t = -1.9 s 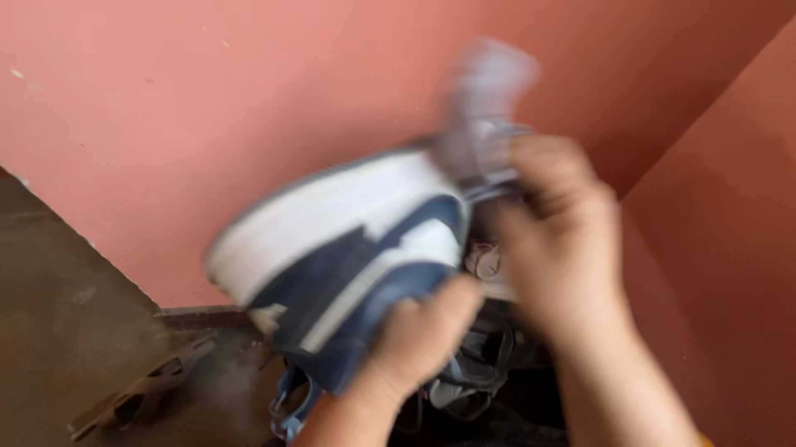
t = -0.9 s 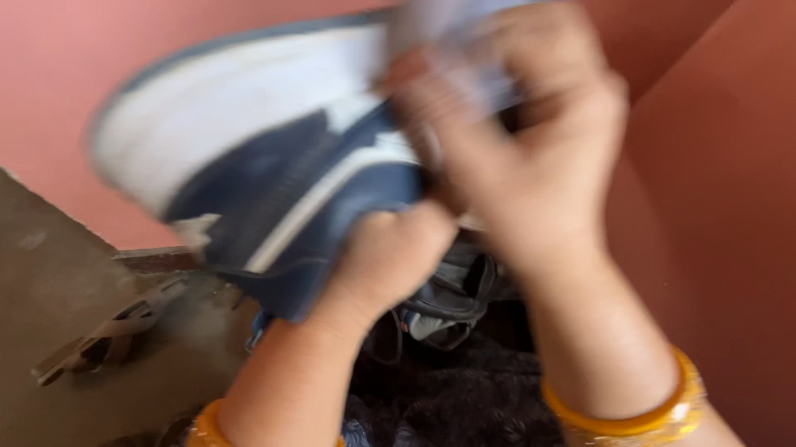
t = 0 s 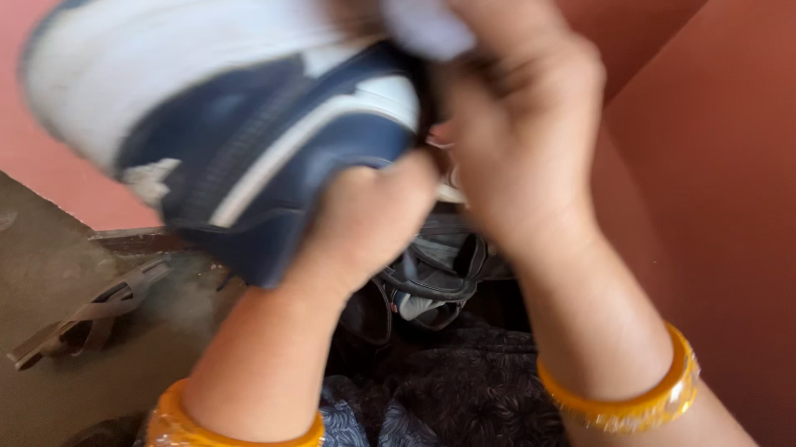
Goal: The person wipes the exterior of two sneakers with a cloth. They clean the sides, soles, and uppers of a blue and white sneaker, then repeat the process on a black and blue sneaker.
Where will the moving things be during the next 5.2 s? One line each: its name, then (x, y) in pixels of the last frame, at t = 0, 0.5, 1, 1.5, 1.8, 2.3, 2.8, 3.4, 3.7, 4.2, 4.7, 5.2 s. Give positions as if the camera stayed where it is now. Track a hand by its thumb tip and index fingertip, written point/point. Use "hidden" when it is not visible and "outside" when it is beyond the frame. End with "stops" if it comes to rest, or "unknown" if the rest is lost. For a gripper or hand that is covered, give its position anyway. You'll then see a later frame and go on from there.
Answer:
blue and white sneaker: (243, 124) (268, 137) (298, 164) (334, 105) (376, 130) (331, 128) (321, 167) (388, 156) (391, 194) (384, 191) (419, 211) (432, 194)
lavender cloth: (423, 25) (419, 25) (349, 32) (539, 73) (509, 46) (418, 174) (443, 251) (443, 141) (427, 127) (452, 191) (470, 137) (438, 72)
left hand: (425, 157)/(422, 173) (450, 160)/(442, 169) (461, 179)/(448, 189) (364, 125)/(376, 125) (348, 122)/(381, 86) (248, 130)/(290, 92) (455, 171)/(458, 199) (322, 121)/(378, 114) (352, 151)/(399, 130) (327, 140)/(379, 124) (523, 311)/(453, 282) (386, 115)/(423, 145)
right hand: (472, 77)/(436, 11) (453, 82)/(419, 19) (415, 102)/(402, 45) (483, 126)/(494, 91) (492, 82)/(499, 63) (380, 229)/(389, 159) (446, 224)/(432, 213) (420, 210)/(433, 141) (419, 183)/(429, 120) (410, 270)/(425, 214) (467, 186)/(481, 178) (437, 147)/(437, 108)

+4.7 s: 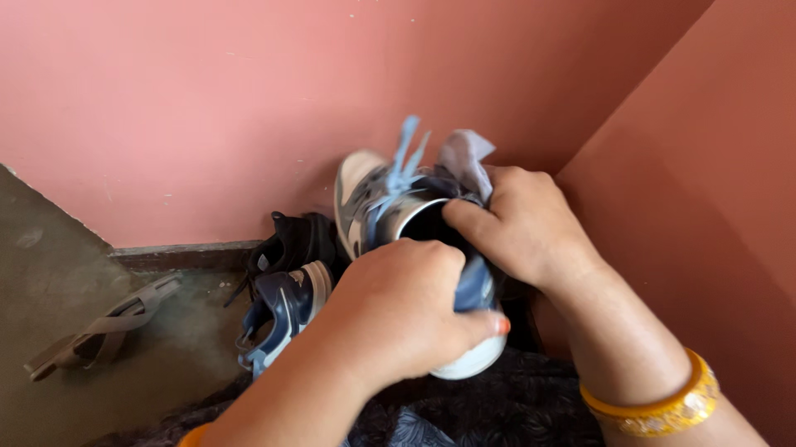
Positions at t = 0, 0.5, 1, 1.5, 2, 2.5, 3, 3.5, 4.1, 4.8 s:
blue and white sneaker: (417, 230) (429, 214) (445, 222) (332, 123) (369, 124) (431, 224) (400, 229) (394, 220) (372, 183) (340, 200)
lavender cloth: (465, 161) (434, 105) (478, 123) (370, 166) (429, 201) (518, 144) (424, 156) (419, 179) (482, 142) (413, 169)
left hand: (512, 325)/(448, 297) (387, 143)/(422, 168) (400, 145)/(408, 229) (261, 128)/(341, 101) (262, 101)/(322, 76) (434, 179)/(453, 193) (424, 315)/(428, 308) (490, 265)/(459, 241) (346, 159)/(397, 153) (440, 206)/(439, 190)
right hand: (462, 207)/(476, 199) (433, 172)/(434, 136) (467, 164)/(468, 144) (420, 198)/(378, 139) (422, 170)/(407, 158) (535, 143)/(524, 133) (413, 198)/(435, 164) (442, 208)/(447, 167) (477, 163)/(476, 153) (464, 199)/(444, 172)

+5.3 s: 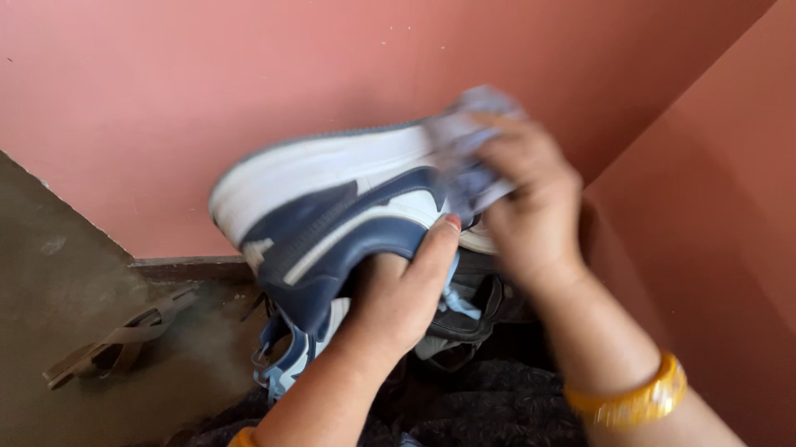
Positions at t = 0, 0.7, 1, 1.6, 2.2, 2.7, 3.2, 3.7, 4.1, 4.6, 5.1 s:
blue and white sneaker: (348, 205) (337, 193) (347, 190) (312, 196) (358, 249) (355, 277) (296, 276) stops
lavender cloth: (473, 147) (465, 135) (544, 125) (461, 194) (389, 214) (388, 234) (215, 245) (67, 408) (17, 432) (20, 435) outside
left hand: (451, 228)/(448, 221) (396, 192)/(413, 188) (396, 191)/(413, 183) (290, 145)/(298, 165) (356, 188)/(314, 196) (273, 262)/(258, 272) (141, 239)/(157, 248) (18, 434)/(47, 444) outside outside (17, 419)/(13, 381)
right hand: (470, 175)/(467, 151) (462, 164)/(451, 138) (525, 124)/(520, 93) (433, 207)/(455, 183) (404, 232)/(389, 193) (395, 250)/(379, 202) (189, 251)/(193, 192) (26, 405)/(37, 387) outside outside outside

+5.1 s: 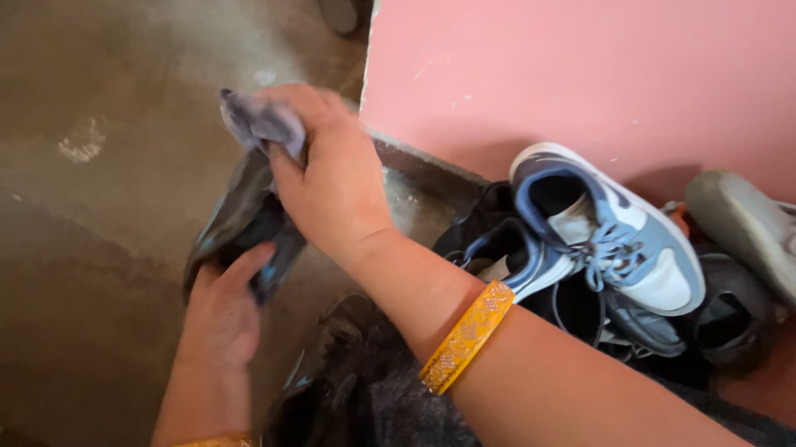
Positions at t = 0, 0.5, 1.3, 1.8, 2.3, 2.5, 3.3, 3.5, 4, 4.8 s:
lavender cloth: (264, 124) outside outside outside outside outside outside outside outside outside
black and blue sneaker: (249, 230) (787, 81) outside outside outside outside outside outside outside outside
left hand: (264, 250)/(249, 212) (751, 12)/(767, 23) outside outside outside outside outside outside outside outside
right hand: (275, 146)/(256, 98) outside outside outside outside outside outside outside outside outside

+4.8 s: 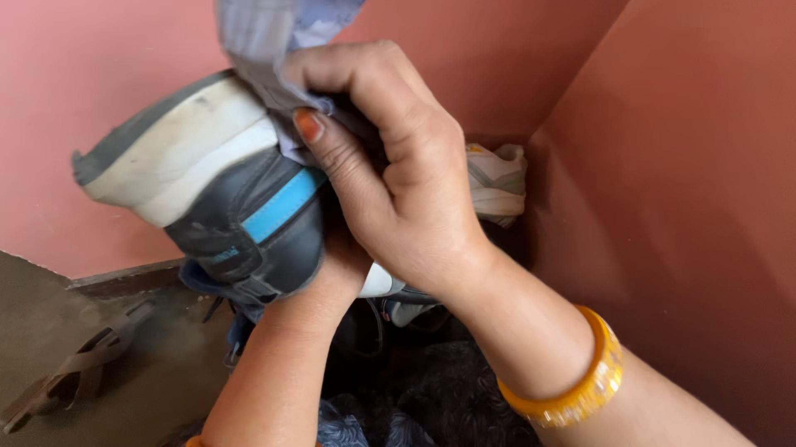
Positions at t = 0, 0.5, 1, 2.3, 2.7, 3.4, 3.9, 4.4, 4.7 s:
lavender cloth: (280, 62) (233, 160) (229, 132) (405, 34) (443, 95) (373, 43) (314, 57) (313, 75) (224, 210)
black and blue sneaker: (230, 186) (263, 226) (226, 220) (256, 195) (233, 175) (262, 171) (268, 185) (266, 177) (80, 175)
left hand: (381, 172)/(361, 126) (381, 177)/(378, 159) (367, 189)/(374, 207) (276, 178)/(291, 153) (154, 155)/(177, 134) (189, 155)/(233, 150) (153, 166)/(221, 125) (154, 200)/(200, 133) outside
right hand: (350, 141)/(353, 115) (362, 190)/(341, 173) (354, 181)/(301, 163) (430, 71)/(410, 39) (459, 82)/(435, 69) (350, 101)/(358, 65) (313, 88)/(311, 49) (311, 125)/(296, 80) (243, 351)/(199, 209)

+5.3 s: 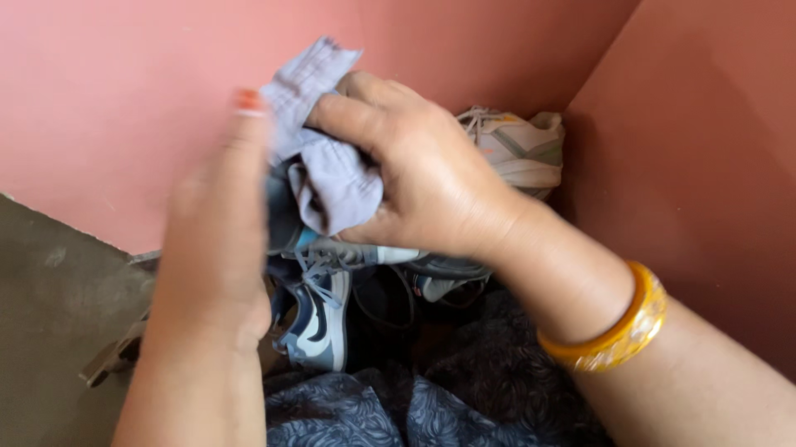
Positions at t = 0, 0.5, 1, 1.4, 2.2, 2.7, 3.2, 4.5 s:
lavender cloth: (321, 143) (290, 77) (223, 140) (357, 59) (349, 123) (310, 187) (300, 209) (330, 195)
black and blue sneaker: (284, 211) (254, 151) (204, 104) (226, 144) (241, 138) (251, 129) (253, 133) (306, 100)
left hand: (249, 107)/(295, 130) (90, 28)/outside (130, 173)/(163, 113) (153, 174)/(181, 111) (124, 167)/(187, 112) (143, 160)/(220, 107) (142, 141)/(223, 101) (201, 135)/(294, 147)
right hand: (322, 226)/(286, 114) (283, 165)/(266, 83) (295, 216)/(278, 157) (342, 159)/(337, 98) (323, 144)/(338, 89) (329, 236)/(283, 176) (341, 255)/(288, 227) (367, 223)/(338, 183)

